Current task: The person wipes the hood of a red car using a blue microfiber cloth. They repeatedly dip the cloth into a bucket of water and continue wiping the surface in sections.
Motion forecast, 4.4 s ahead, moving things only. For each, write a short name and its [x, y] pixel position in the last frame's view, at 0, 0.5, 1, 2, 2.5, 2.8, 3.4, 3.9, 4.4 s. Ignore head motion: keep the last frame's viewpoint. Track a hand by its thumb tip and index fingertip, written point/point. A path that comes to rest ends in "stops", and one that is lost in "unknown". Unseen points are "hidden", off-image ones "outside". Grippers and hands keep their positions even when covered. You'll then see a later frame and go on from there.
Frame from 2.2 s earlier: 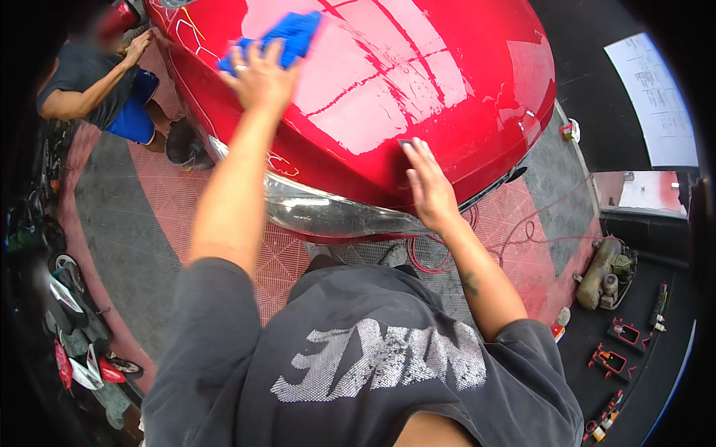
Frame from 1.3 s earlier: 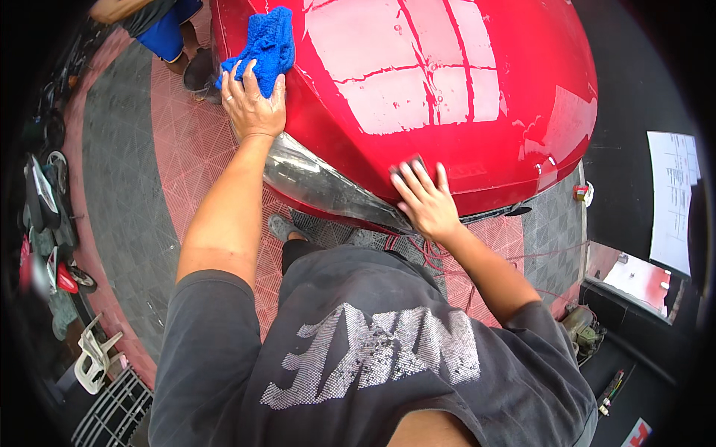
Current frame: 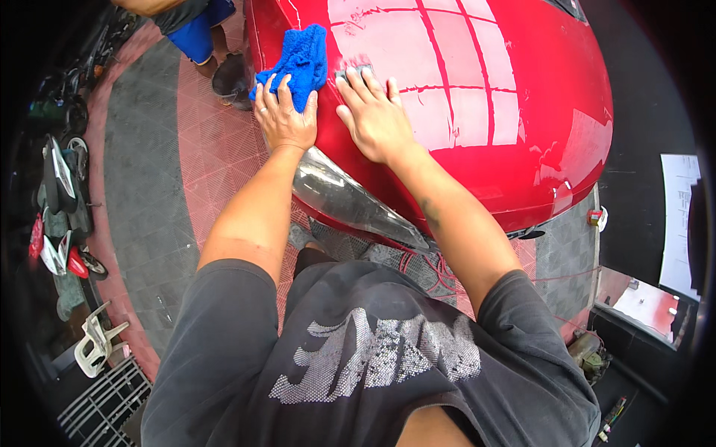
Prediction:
blue microfiber cloth: [299, 65] [294, 67] [257, 18] [252, 18] outside [393, 93] outside outside outside
small dark sanding pad: [354, 74] [402, 149] outside [305, 14] [408, 271] [365, 312] [340, 140] outside outside
left hand: [313, 94]/[285, 75] [311, 95]/[283, 82] [272, 30]/[250, 31] [267, 31]/[246, 25] [314, 5]/outside [393, 133]/[410, 108] [312, 18]/outside outside outside
right hand: [346, 121]/[348, 89] [394, 191]/[391, 158] outside [286, 43]/[294, 18] [416, 284]/[422, 265] [375, 306]/[382, 308] [324, 136]/[361, 132] outside outside

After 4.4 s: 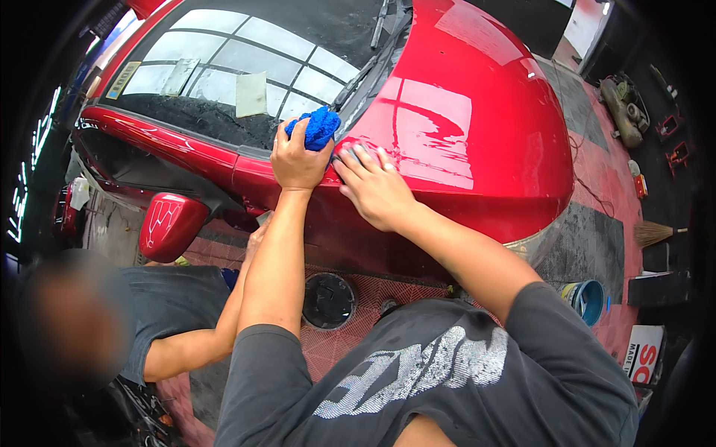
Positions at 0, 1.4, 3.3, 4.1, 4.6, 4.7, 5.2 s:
blue microfiber cloth: [317, 127] [326, 140] [362, 71] [356, 71] [358, 79] [359, 82] [351, 64]
small dark sanding pad: [349, 153] [514, 149] [391, 111] [359, 147] [409, 43] [412, 33] [394, 88]
left hand: [325, 136]/[309, 119] [340, 148]/[320, 135] [374, 75]/[356, 62] [369, 72]/[350, 61] [369, 87]/[353, 71] [369, 91]/[355, 72] [365, 68]/[347, 57]
right hand: [346, 191]/[341, 163] [526, 148]/[517, 141] [378, 139]/[386, 116] [350, 175]/[360, 145] [401, 48]/[407, 43] [407, 34]/[414, 32] [382, 112]/[388, 94]

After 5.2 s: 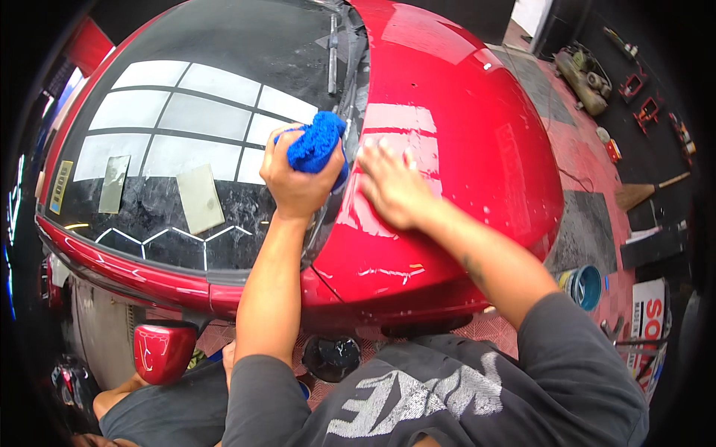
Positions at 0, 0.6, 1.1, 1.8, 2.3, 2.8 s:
blue microfiber cloth: [317, 142] [315, 150] [341, 160] [350, 176] [369, 200] [346, 171]
small dark sanding pad: [369, 148] [360, 194] [377, 180] [377, 147] [375, 44] hidden
left hand: [336, 143]/[310, 134] [333, 142]/[310, 141] [355, 149]/[340, 149] [362, 167]/[346, 165] [378, 213]/[359, 189] [360, 172]/[341, 169]
right hand: [361, 183]/[362, 154] [354, 228]/[355, 191] [349, 230]/[358, 193] [363, 187]/[366, 155] [367, 51]/[371, 46] [376, 220]/[373, 184]

